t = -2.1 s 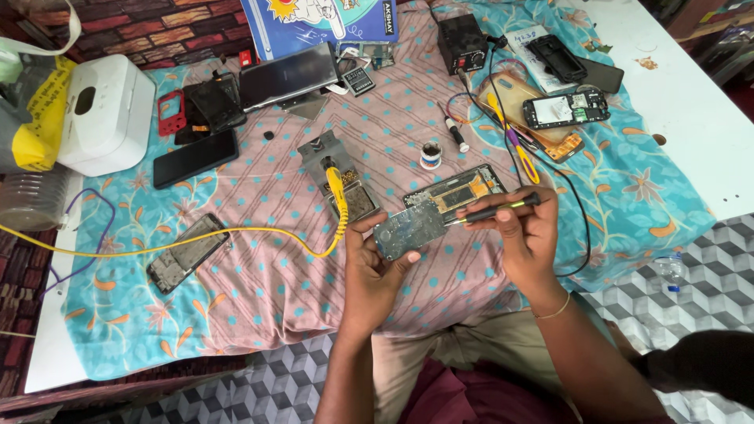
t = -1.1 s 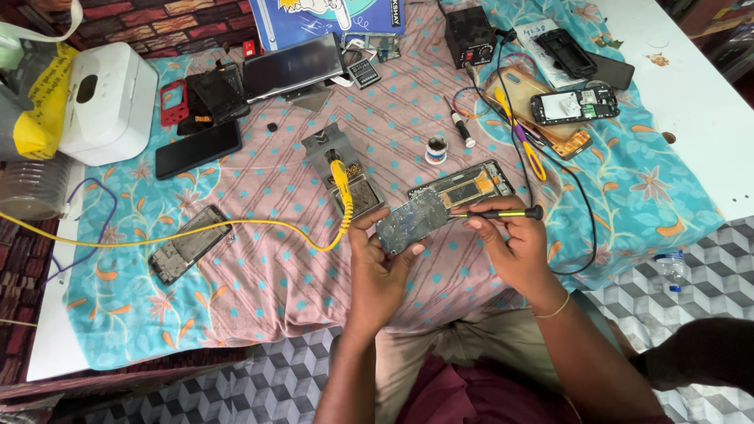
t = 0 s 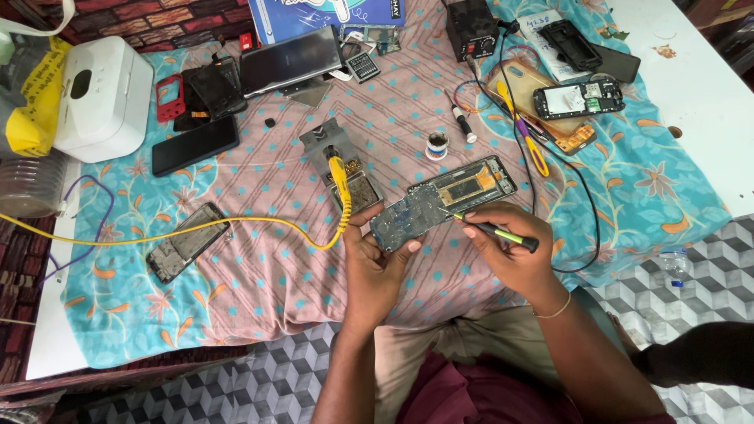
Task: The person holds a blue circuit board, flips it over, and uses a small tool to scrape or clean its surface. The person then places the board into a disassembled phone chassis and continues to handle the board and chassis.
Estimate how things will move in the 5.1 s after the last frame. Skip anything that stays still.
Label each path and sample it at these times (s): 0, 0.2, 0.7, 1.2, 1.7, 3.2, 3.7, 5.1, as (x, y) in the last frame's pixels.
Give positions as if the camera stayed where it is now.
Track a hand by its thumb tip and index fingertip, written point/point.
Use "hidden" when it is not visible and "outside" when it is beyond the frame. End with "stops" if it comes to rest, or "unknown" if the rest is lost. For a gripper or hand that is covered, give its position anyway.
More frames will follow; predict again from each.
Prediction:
green and black screwdriver: (497, 232) (497, 232) (494, 231) (492, 232) (489, 238) (487, 232) (488, 235) (484, 240)
right hand: (468, 231)/(472, 217) (467, 231)/(472, 217) (467, 230)/(469, 217) (466, 229)/(468, 220) (464, 236)/(467, 227) (464, 230)/(467, 221) (466, 235)/(468, 225) (460, 242)/(462, 229)

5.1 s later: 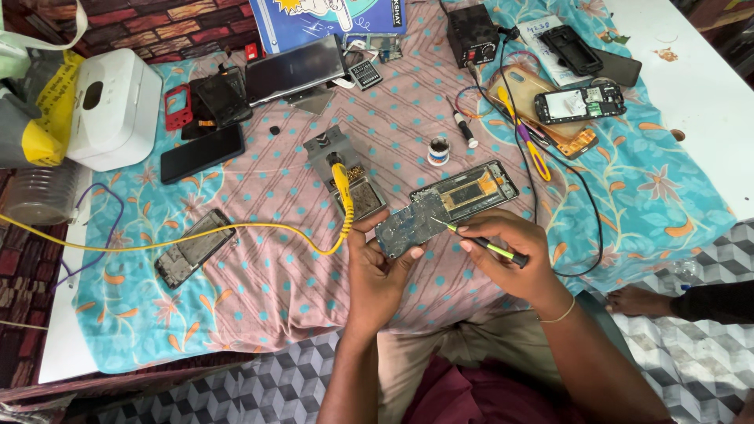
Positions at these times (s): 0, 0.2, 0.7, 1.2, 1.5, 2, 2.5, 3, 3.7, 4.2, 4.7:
green and black screwdriver: (488, 244) (485, 242) (485, 244) (487, 233) (486, 232) (485, 233) (485, 234) (499, 243) (464, 276) stops
right hand: (465, 245)/(466, 233) (463, 245)/(464, 231) (462, 248)/(463, 234) (464, 236)/(466, 221) (464, 235)/(465, 221) (463, 234)/(465, 220) (463, 236)/(464, 221) (480, 244)/(478, 228) (446, 281)/(445, 265) (450, 274)/(448, 258) (447, 272)/(448, 258)

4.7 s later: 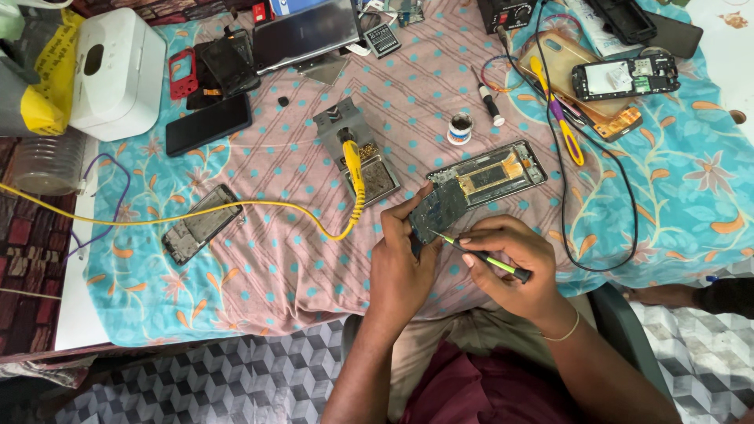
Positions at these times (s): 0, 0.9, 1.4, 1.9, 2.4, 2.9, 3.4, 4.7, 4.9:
blue circuit board: (437, 212) (427, 216) (441, 225) (458, 214) (456, 220) (464, 220) stops
green and black screwdriver: (488, 258) (568, 140) (540, 103) stops
left hand: (437, 240)/(413, 198) (438, 239)/(401, 197) (448, 256)/(414, 206) (449, 252)/(413, 208) (460, 253)/(415, 193) (458, 249)/(423, 193) (457, 244)/(429, 196) (459, 247)/(428, 201) (460, 246)/(427, 202)
right hand: (468, 258)/(469, 243) (551, 150)/(561, 129) (481, 255)/(473, 188) (514, 226)/(459, 215) (470, 257)/(474, 214) (475, 251)/(488, 208) (476, 248)/(480, 216) (479, 227)/(482, 217) (476, 228)/(479, 217)

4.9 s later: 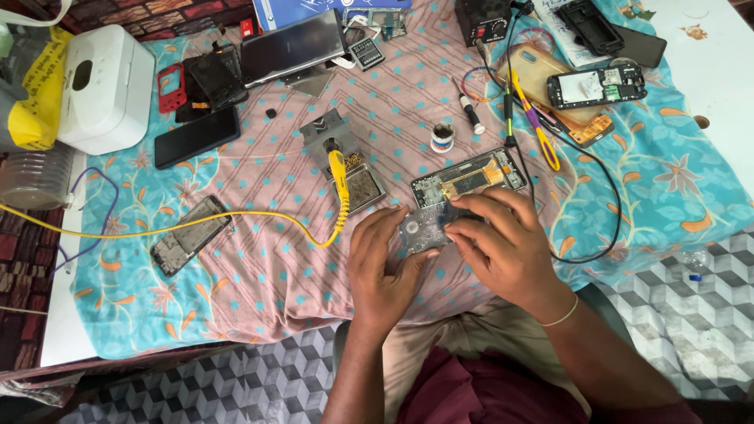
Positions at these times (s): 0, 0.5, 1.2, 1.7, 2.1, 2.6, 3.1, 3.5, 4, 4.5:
blue circuit board: (438, 226) (435, 226) (436, 224) (438, 227) (445, 223) (449, 222) (451, 223) (451, 223) (455, 226) (461, 229)
left hand: (437, 252)/(403, 209) (436, 253)/(403, 211) (435, 252)/(397, 210) (435, 254)/(398, 213) (438, 252)/(404, 212) (440, 251)/(408, 209) (441, 252)/(410, 209) (443, 252)/(411, 208) (424, 245)/(416, 221) (419, 245)/(410, 232)
right hand: (451, 234)/(454, 224) (444, 236)/(449, 229) (444, 237)/(450, 232) (463, 238)/(487, 201) (451, 222)/(461, 186) (451, 227)/(463, 193) (455, 229)/(467, 195) (455, 229)/(467, 196) (466, 238)/(474, 240) (467, 242)/(477, 246)

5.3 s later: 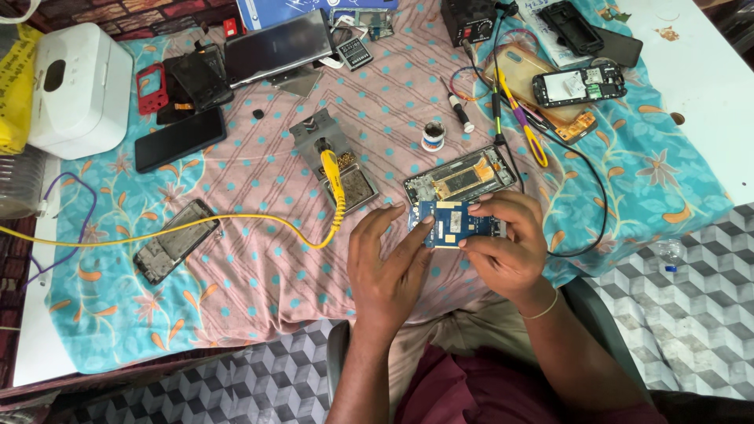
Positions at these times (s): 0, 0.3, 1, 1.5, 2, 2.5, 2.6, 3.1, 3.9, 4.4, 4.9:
left hand: (430, 250)/(427, 222) (431, 250)/(427, 222) (431, 248)/(429, 224) (432, 250)/(431, 225) (431, 250)/(430, 227) (431, 250)/(433, 227) (430, 250)/(432, 227) (446, 265)/(417, 208) (442, 260)/(412, 215) stops

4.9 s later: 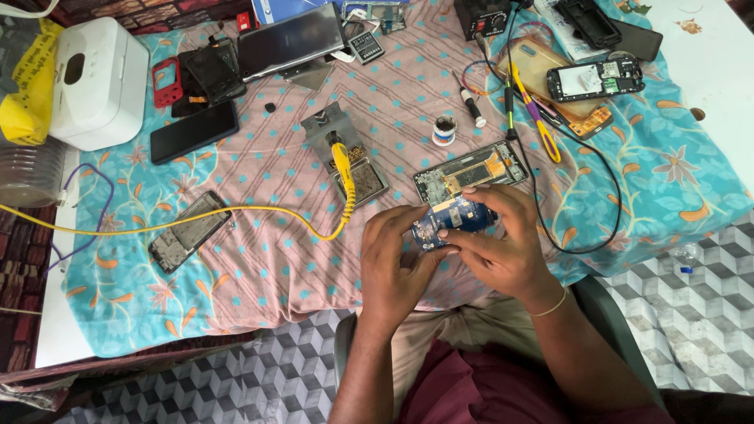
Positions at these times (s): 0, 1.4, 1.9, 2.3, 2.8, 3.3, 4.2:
blue circuit board: (454, 220) (446, 221) (432, 213) (432, 212) (431, 211) (427, 209) (438, 215)
left hand: (451, 253)/(421, 208) (425, 237)/(410, 204) (412, 228)/(393, 203) (411, 227)/(392, 202) (411, 227)/(389, 200) (405, 226)/(383, 202) (416, 229)/(406, 215)
right hand: (457, 239)/(443, 234) (448, 238)/(441, 232) (462, 232)/(464, 186) (469, 223)/(468, 183) (463, 227)/(464, 182) (465, 226)/(467, 182) (472, 216)/(467, 196)

